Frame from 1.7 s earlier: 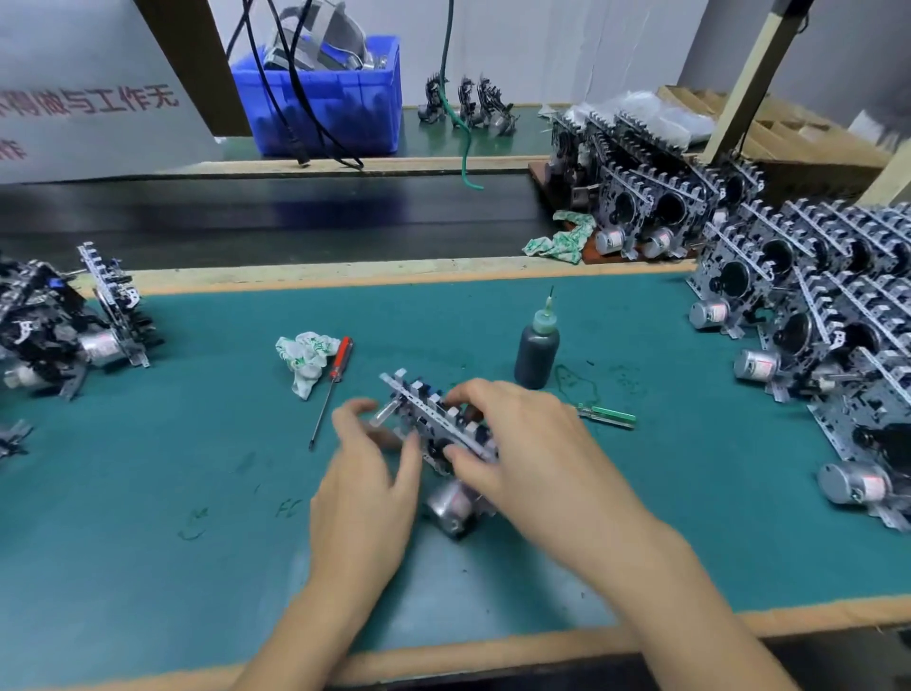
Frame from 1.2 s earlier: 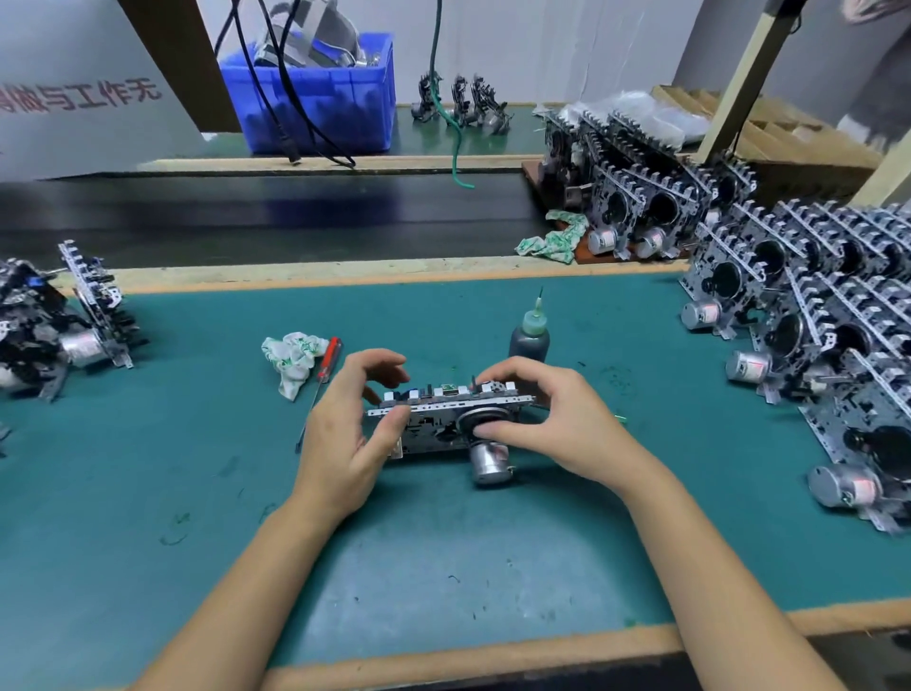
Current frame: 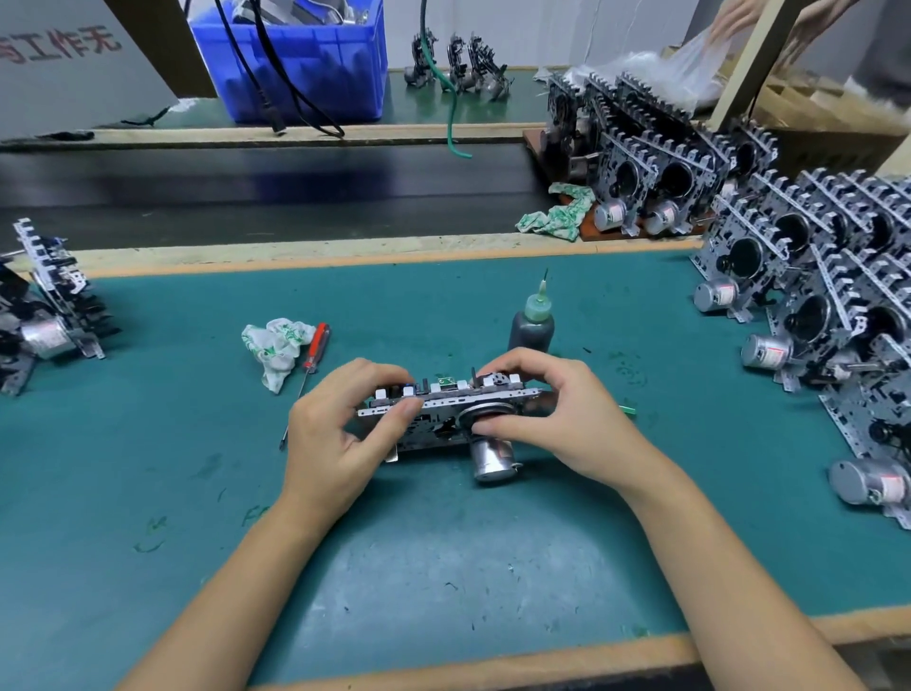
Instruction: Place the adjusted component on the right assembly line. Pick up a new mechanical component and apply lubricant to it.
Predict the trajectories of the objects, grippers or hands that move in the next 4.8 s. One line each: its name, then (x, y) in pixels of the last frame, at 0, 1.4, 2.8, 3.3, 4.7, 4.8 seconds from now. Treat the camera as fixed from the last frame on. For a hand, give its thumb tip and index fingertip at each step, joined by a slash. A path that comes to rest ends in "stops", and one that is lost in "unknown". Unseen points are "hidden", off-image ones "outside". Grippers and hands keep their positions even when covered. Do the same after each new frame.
left hand: (409, 387)/(415, 388) (465, 382)/(468, 377) (464, 382)/(465, 374) (465, 383)/(467, 379) (467, 384)/(473, 379) (475, 385)/(471, 380)
right hand: (467, 428)/(475, 388) (468, 427)/(478, 390) (519, 393)/(526, 418) (487, 420)/(484, 358) (508, 454)/(513, 403) (506, 424)/(518, 386)

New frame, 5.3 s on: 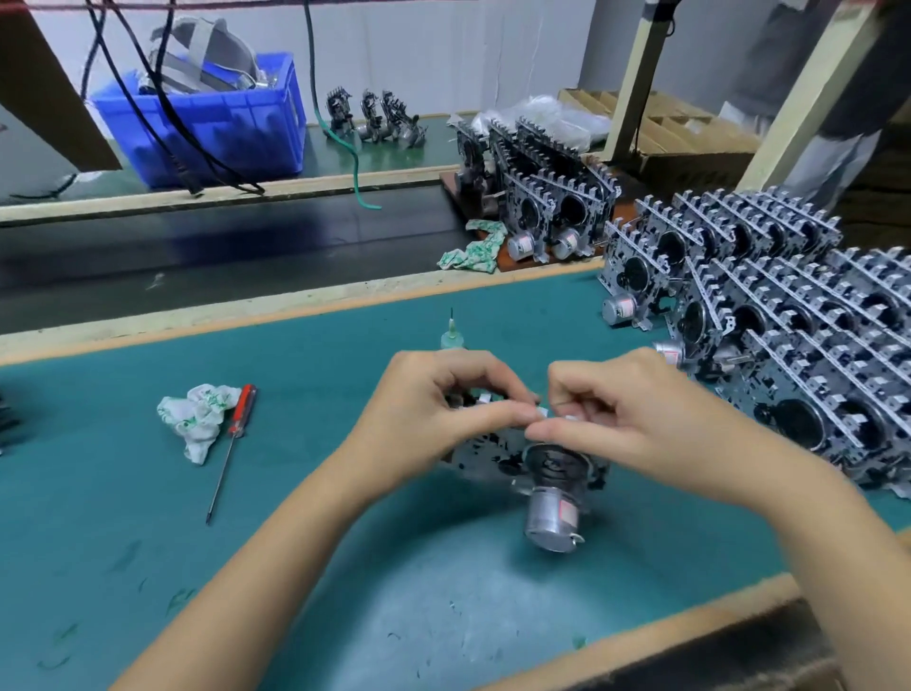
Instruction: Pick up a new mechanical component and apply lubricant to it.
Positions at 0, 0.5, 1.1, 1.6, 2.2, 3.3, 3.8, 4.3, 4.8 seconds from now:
metal cassette mechanism with motor: (530, 463) (594, 278) (601, 297) (603, 280) stops
metal cassette mechanism with motor: outside outside outside outside outside (339, 430) (396, 488) stops
left hand: (536, 414)/(535, 412) (595, 219)/(602, 208) (581, 258)/(612, 208) (294, 362)/(284, 382) outside (329, 521)/(359, 463) (389, 570)/(358, 435) (395, 570)/(373, 435) (400, 578)/(371, 435)
right hand: (519, 431)/(584, 425) (596, 233)/(627, 249) (602, 233)/(624, 225) (282, 349)/(320, 349) outside (389, 437)/(387, 464) (429, 497)/(440, 480) (464, 453)/(460, 453) (469, 448)/(464, 444)

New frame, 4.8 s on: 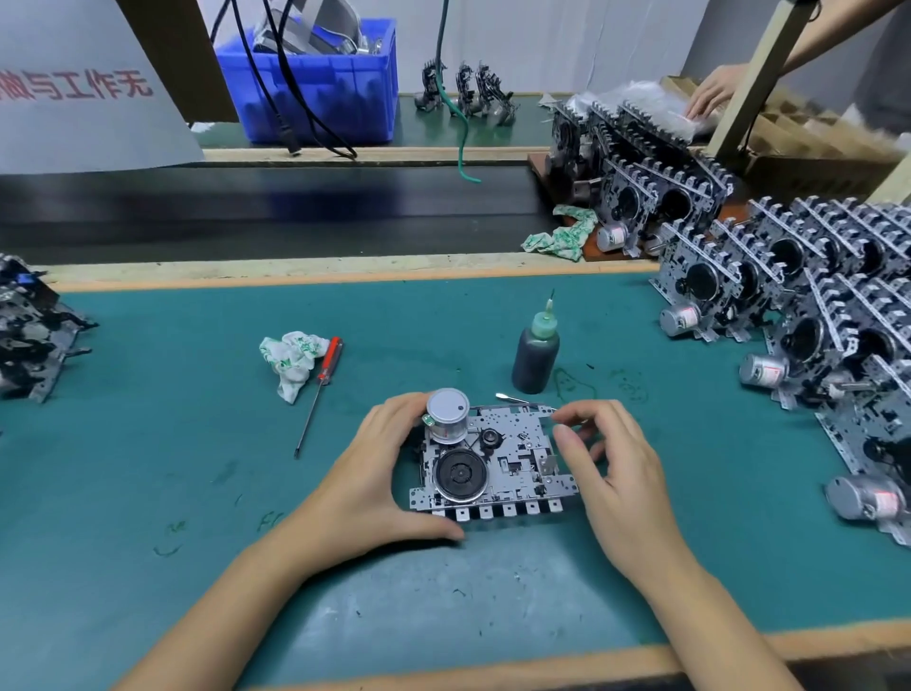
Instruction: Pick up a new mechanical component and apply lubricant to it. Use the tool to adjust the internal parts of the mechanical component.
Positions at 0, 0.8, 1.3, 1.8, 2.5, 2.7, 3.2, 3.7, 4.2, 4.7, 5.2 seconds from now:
metal cassette mechanism with motor: (488, 456) (496, 415) (401, 422) (405, 420) (417, 430) (417, 432) (423, 436) (429, 437) (429, 427) (429, 424) (425, 434)
green-handled screwdriver: (524, 403) (548, 408) (564, 411) (538, 395) (531, 487) (531, 489) (539, 497) (541, 490) (564, 443) (544, 411) (543, 441)
left hand: (472, 540)/(458, 402) (401, 424)/(464, 414) (376, 358)/(472, 378) (352, 343)/(459, 384) (400, 363)/(481, 401) (401, 364)/(478, 402) (403, 366)/(478, 406) (401, 367)/(477, 407) (392, 371)/(474, 403) (377, 366)/(471, 400) (387, 366)/(480, 401)
right hand: (558, 429)/(548, 425) (514, 486)/(469, 434) (512, 399)/(508, 428) (523, 394)/(529, 412) (464, 441)/(485, 496) (463, 441)/(491, 491) (471, 431)/(517, 494) (460, 441)/(531, 486) (518, 377)/(528, 423) (530, 379)/(550, 398) (523, 370)/(551, 348)

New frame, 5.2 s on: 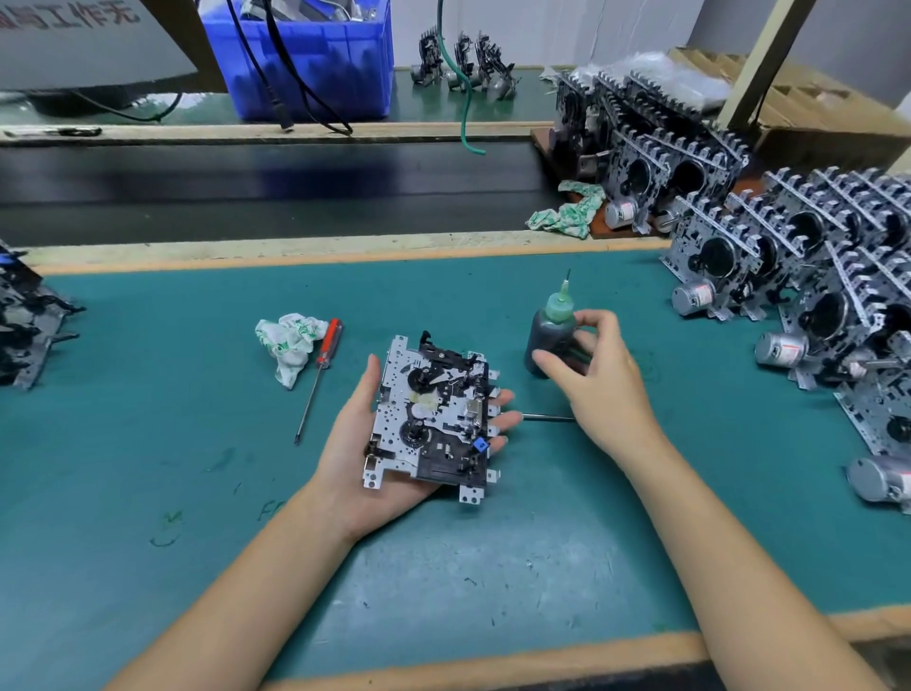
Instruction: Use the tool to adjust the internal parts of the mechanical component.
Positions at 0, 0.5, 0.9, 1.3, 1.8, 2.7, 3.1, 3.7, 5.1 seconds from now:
metal cassette mechanism with motor: (434, 417) (440, 422) (440, 421) (440, 420) (440, 420) (460, 464) (461, 483) (480, 464) (487, 466)
dark lubricant bottle with green nozzle: (552, 336) (630, 326) (585, 354) (581, 355) (588, 352) (574, 354) stops
left hand: (389, 348)/(488, 384) (396, 357)/(488, 391) (390, 350)/(488, 389) (395, 349)/(489, 388) (396, 350)/(490, 387) (432, 363)/(530, 429) (399, 345)/(478, 455) (482, 542)/(390, 546) (473, 556)/(390, 543)
right hand: (532, 351)/(562, 328) (649, 293)/(627, 311) (587, 311)/(582, 348) (579, 315)/(579, 350) (592, 315)/(579, 341) (557, 429)/(549, 373) (513, 528)/(559, 475) (522, 508)/(578, 499) (525, 528)/(591, 516)

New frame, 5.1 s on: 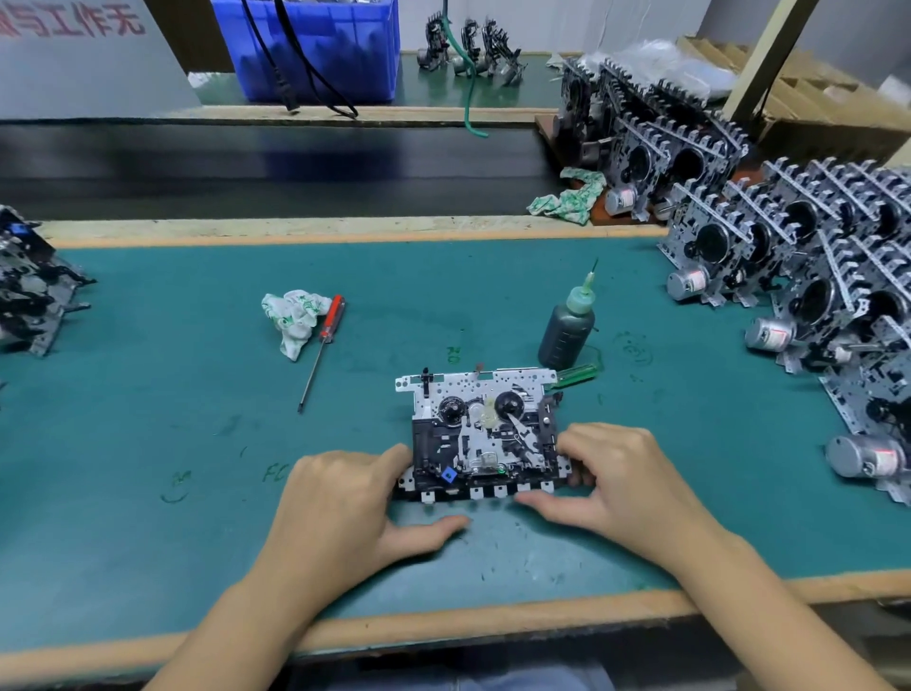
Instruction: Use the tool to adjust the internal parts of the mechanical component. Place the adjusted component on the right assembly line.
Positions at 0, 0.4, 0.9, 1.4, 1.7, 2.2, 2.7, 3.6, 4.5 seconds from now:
metal cassette mechanism with motor: (481, 435) (480, 433) (478, 435) (476, 437) (475, 436) (477, 445) (476, 442) (479, 443) (459, 436)
left hand: (465, 515)/(388, 502) (453, 488)/(374, 501) (480, 510)/(388, 506) (482, 522)/(387, 500) (470, 490)/(379, 508) (479, 539)/(408, 521) (453, 527)/(387, 511) (487, 546)/(409, 522) (386, 383)/(347, 487)
right hand: (516, 494)/(579, 483) (511, 517)/(580, 492) (505, 496)/(578, 482) (509, 491)/(574, 480) (503, 508)/(571, 492) (509, 506)/(580, 484) (514, 494)/(578, 483) (507, 506)/(579, 484) (518, 382)/(544, 488)

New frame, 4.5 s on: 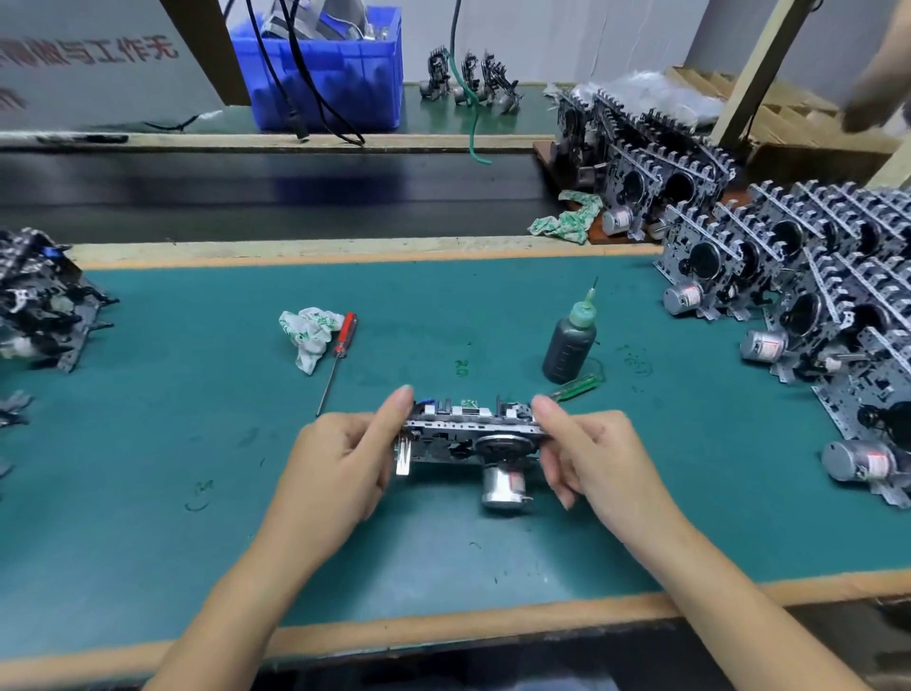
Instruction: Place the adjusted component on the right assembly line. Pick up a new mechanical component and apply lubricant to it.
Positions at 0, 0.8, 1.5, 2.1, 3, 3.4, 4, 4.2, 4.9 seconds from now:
metal cassette mechanism with motor: (473, 442) (483, 438) (487, 435) (486, 433) (491, 441) stops
left hand: (406, 392)/(367, 492) (497, 403)/(508, 402) (495, 405)/(510, 380) (502, 405)/(492, 401) (507, 397)/(510, 401) (507, 401)/(510, 404) stops
right hand: (528, 391)/(553, 492) (502, 449)/(496, 408) (517, 431)/(520, 376) (510, 429)/(511, 384) (489, 517)/(488, 416) (486, 514)/(487, 413) (492, 447)/(500, 405) (492, 446)/(497, 405) (568, 396)/(547, 434)

